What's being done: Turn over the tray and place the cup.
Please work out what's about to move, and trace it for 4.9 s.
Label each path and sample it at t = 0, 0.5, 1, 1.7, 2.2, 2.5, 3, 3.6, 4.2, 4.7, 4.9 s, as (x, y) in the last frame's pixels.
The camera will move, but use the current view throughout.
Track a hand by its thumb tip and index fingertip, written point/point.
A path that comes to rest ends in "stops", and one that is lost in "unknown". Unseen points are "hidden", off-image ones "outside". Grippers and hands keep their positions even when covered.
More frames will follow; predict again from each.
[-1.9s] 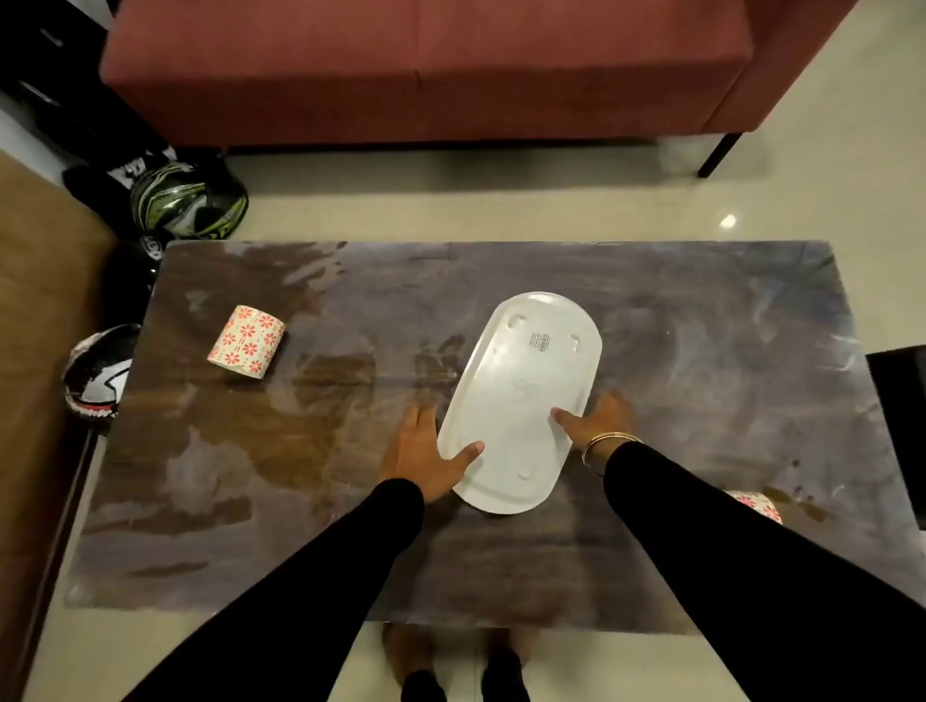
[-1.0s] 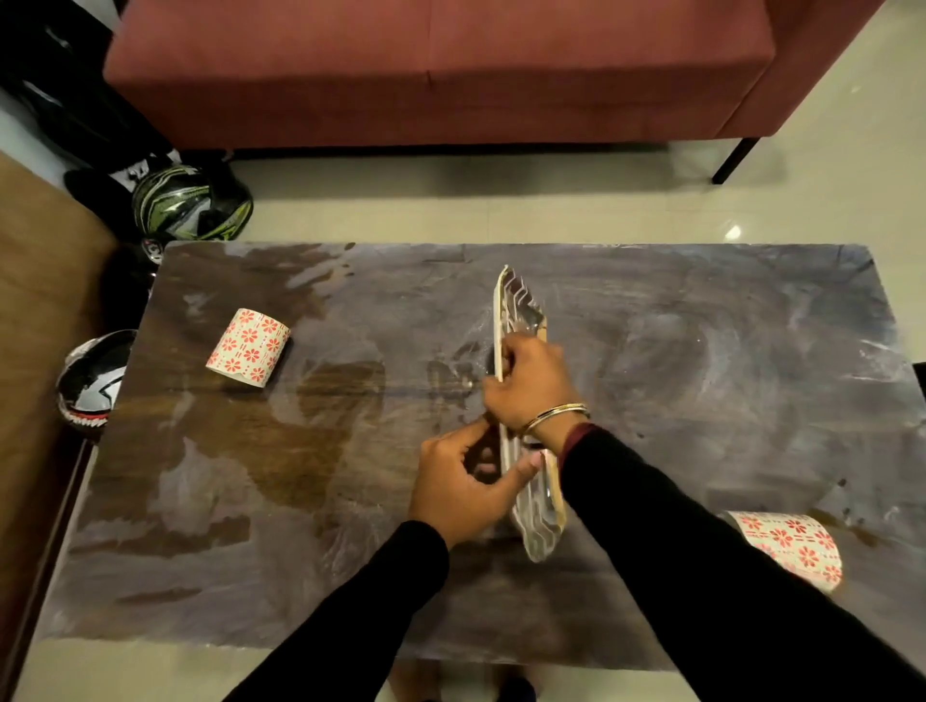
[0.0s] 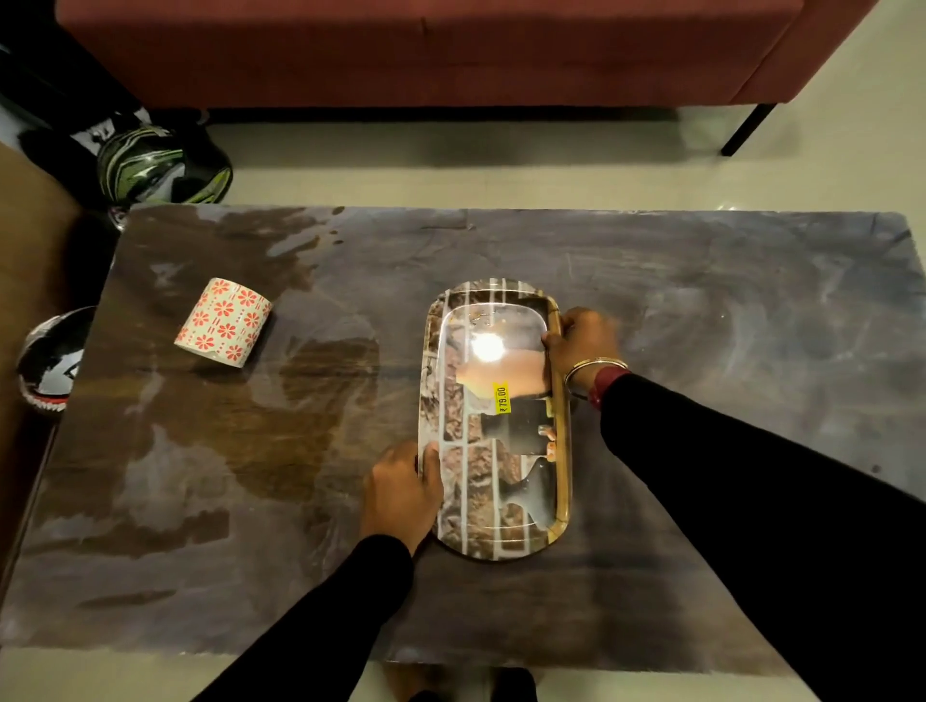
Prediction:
white mug with red flowers: (838, 539) (838, 539) (805, 538) (662, 453) (492, 473) (488, 479) (475, 477) stops
white mug with red flowers: (223, 321) (223, 321) (223, 321) (223, 321) (223, 321) (223, 321) (223, 321) (253, 301) (506, 320) (499, 328) (492, 323)
left hand: (433, 443)/(417, 475) (314, 407)/(299, 430) (376, 441)/(356, 463) (376, 435)/(355, 454) (381, 447)/(361, 468) (360, 448)/(344, 463) (301, 436)/(282, 446) (282, 396)/(249, 391) (437, 422)/(416, 407) (425, 451)/(412, 449) (426, 451)/(415, 452)
right hand: (545, 332)/(554, 339) (813, 487)/(877, 527) (758, 491)/(777, 514) (605, 481)/(698, 425) (458, 498)/(500, 425) (447, 513)/(502, 430) (216, 336)/(285, 333) (196, 294)/(255, 297) (483, 354)/(521, 290) (488, 381)/(511, 276) (475, 356)/(488, 285)

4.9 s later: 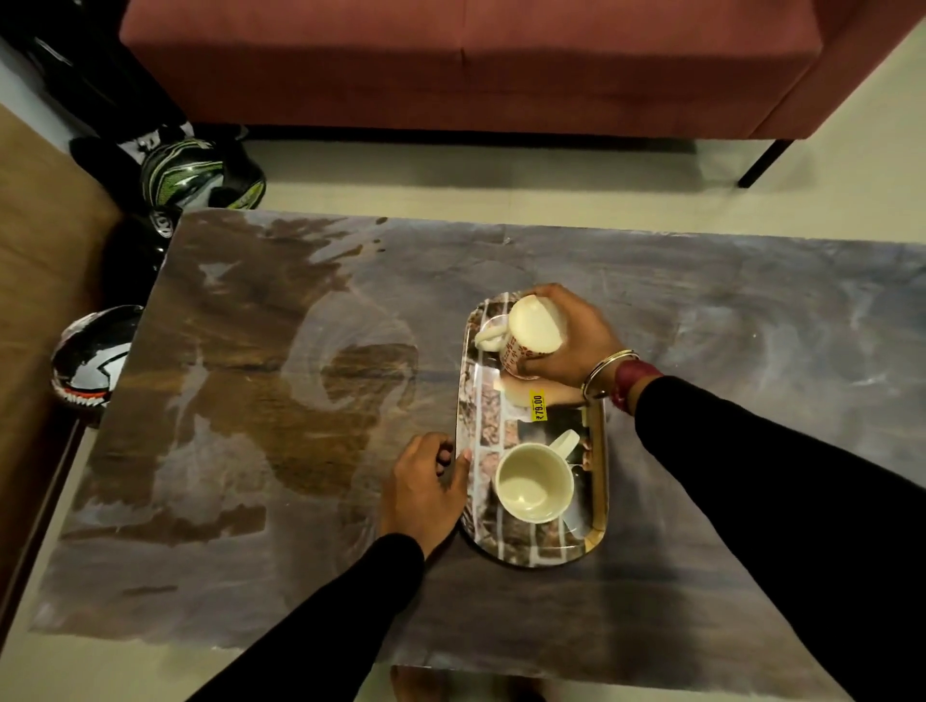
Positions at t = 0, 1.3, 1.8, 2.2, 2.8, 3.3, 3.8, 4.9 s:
oval printed serving tray: (532, 426) (532, 426) (532, 426) (529, 425) (320, 415) (196, 388) (203, 370) (204, 338)
white mug with red flowers: (534, 479) (534, 479) (534, 479) (530, 478) (250, 471) (99, 434) (122, 406) (145, 375)
white mug with red flowers: (531, 333) (530, 339) (528, 347) (523, 345) (325, 329) (192, 310) (195, 294) (181, 265)
left hand: (464, 455)/(453, 456) (465, 457)/(457, 456) (464, 434)/(457, 442) (467, 416)/(449, 422) (258, 406)/(248, 418) (136, 385)/(132, 389) (146, 365)/(137, 376) (137, 343)/(125, 347)
right hand: (517, 363)/(531, 296) (497, 359)/(518, 326) (605, 373)/(614, 378) (589, 403)/(595, 411) (400, 389)/(402, 401) (275, 369)/(274, 375) (285, 352)/(287, 354) (294, 327)/(316, 312)

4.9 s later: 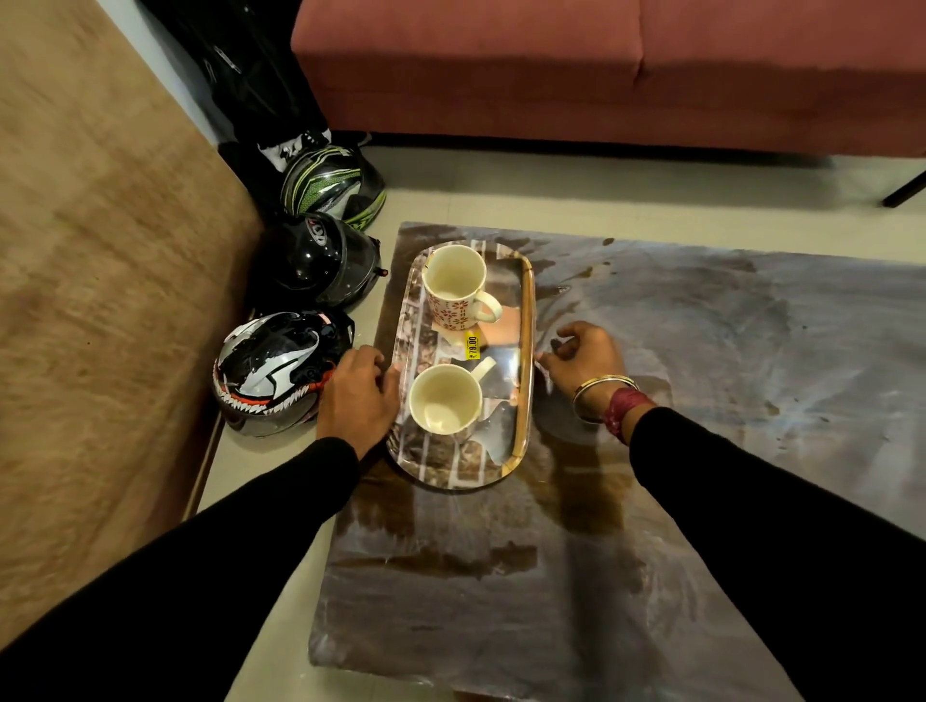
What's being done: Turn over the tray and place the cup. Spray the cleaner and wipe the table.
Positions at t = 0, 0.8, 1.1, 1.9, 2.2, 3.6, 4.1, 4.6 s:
left hand: (395, 365)/(380, 368) (797, 402)/(739, 375) outside outside outside outside outside outside
right hand: (538, 353)/(555, 337) outside outside outside outside outside outside outside

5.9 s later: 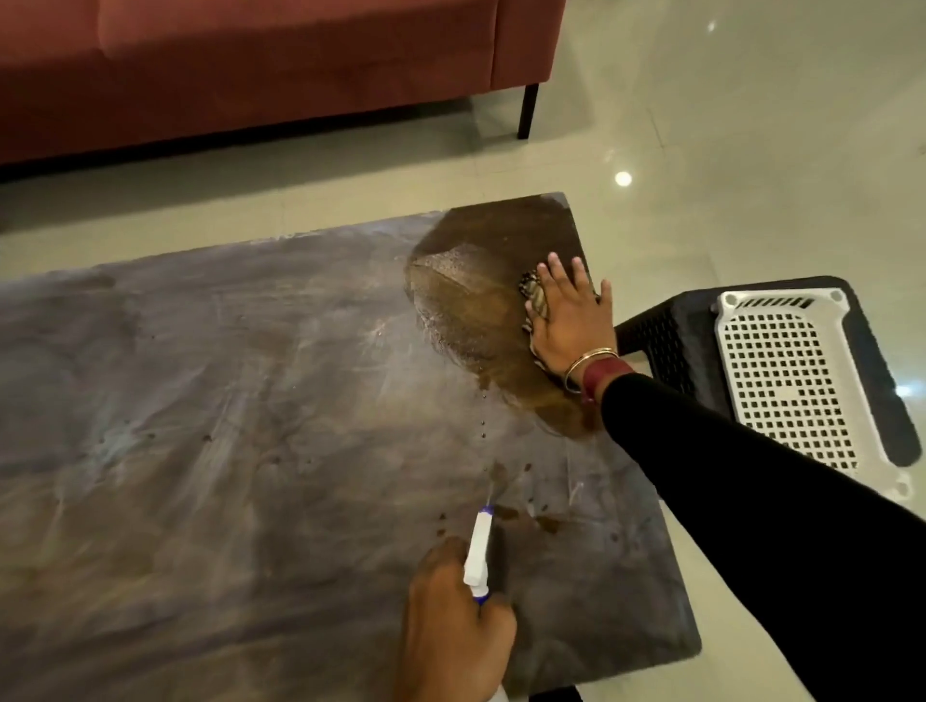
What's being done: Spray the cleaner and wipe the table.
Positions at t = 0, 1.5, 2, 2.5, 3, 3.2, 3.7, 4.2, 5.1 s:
white spray bottle with blue nozzle: (476, 608) outside outside outside (363, 673) (323, 637) (304, 545) (333, 466) (289, 473)
checkered cleaning cloth: (547, 308) (613, 505) (537, 517) (418, 487) (331, 512) (375, 385) (315, 389) (374, 311) (392, 236)
left hand: (481, 588)/(481, 563) outside outside (413, 683)/(404, 666) (375, 549)/(352, 493) (342, 537)/(332, 527) (338, 454)/(317, 444) (351, 390)/(339, 376) (297, 398)/(283, 382)
right hand: (537, 315)/(543, 271) (596, 516)/(618, 462) (530, 528)/(538, 468) (419, 497)/(418, 438) (354, 528)/(335, 479) (374, 396)/(373, 345) (326, 401)/(306, 356) (374, 330)/(378, 283) (378, 229)/(394, 195)

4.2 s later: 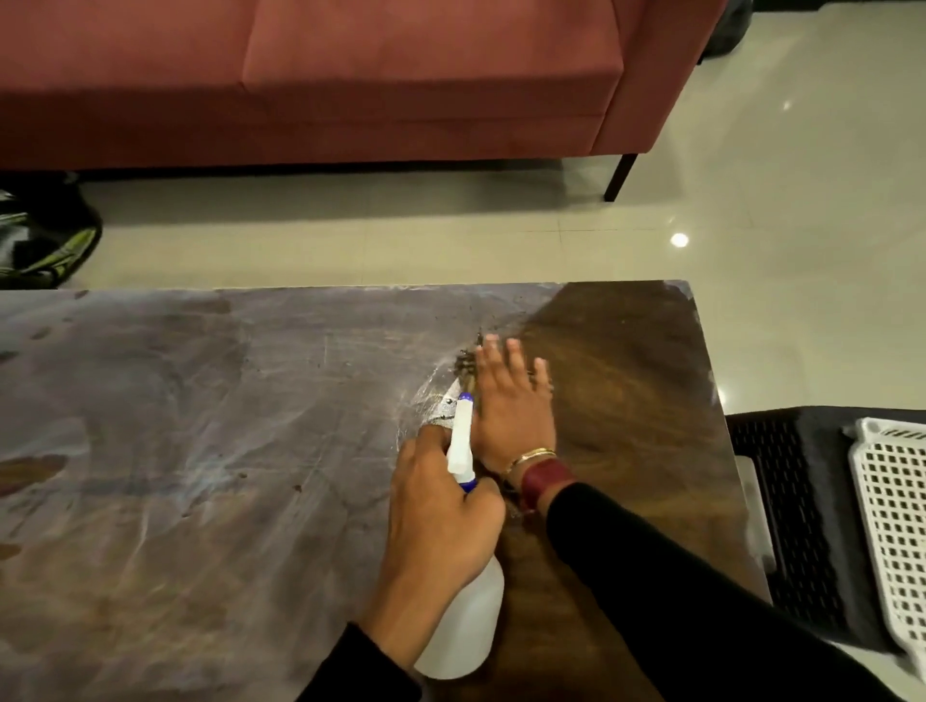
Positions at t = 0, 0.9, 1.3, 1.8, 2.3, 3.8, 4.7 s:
white spray bottle with blue nozzle: (460, 572) (402, 563) (311, 636) (295, 694) outside outside outside
checkered cleaning cloth: (479, 376) (502, 299) (360, 389) (305, 359) (365, 366) outside (335, 643)
left hand: (482, 484)/(472, 466) (415, 476)/(405, 458) (330, 536)/(315, 524) (309, 592)/(295, 569) (289, 652)/(270, 642) outside outside
right hand: (477, 398)/(486, 347) (492, 292)/(510, 259) (357, 398)/(342, 357) (298, 372)/(291, 326) (353, 377)/(355, 330) outside (329, 674)/(324, 592)

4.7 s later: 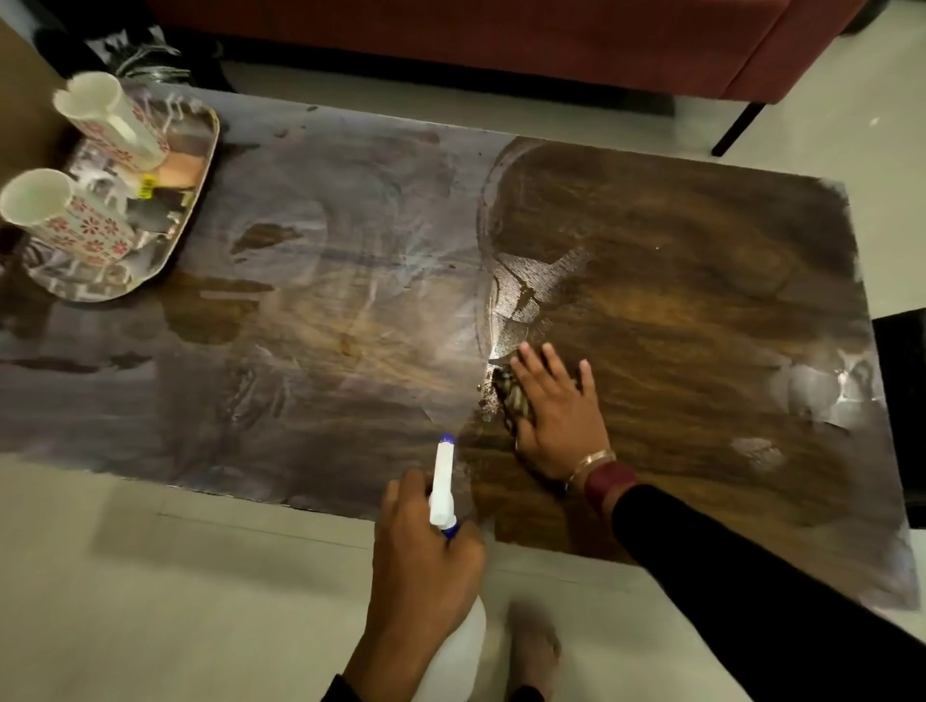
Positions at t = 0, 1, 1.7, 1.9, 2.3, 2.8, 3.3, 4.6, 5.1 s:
white spray bottle with blue nozzle: (446, 608) (352, 437) (381, 324) (390, 307) (342, 258) (324, 299) (296, 351) (266, 453) (242, 529)
checkered cleaning cloth: (524, 401) (432, 220) (493, 161) (409, 221) (522, 224) (395, 162) (385, 333) (351, 262) (406, 410)
left hand: (471, 509)/(451, 486) (370, 394)/(358, 380) (393, 275)/(389, 250) (401, 252)/(394, 226) (344, 192)/(339, 189) (325, 242)/(314, 237) (301, 311)/(288, 290) (289, 388)/(258, 357) (278, 449)/(263, 431)
right hand: (521, 420)/(514, 365) (428, 231)/(432, 183) (481, 163)/(497, 129) (411, 233)/(401, 196) (517, 225)/(518, 192) (390, 175)/(392, 138) (392, 346)/(367, 311) (341, 277)/(345, 229) (405, 422)/(404, 367)

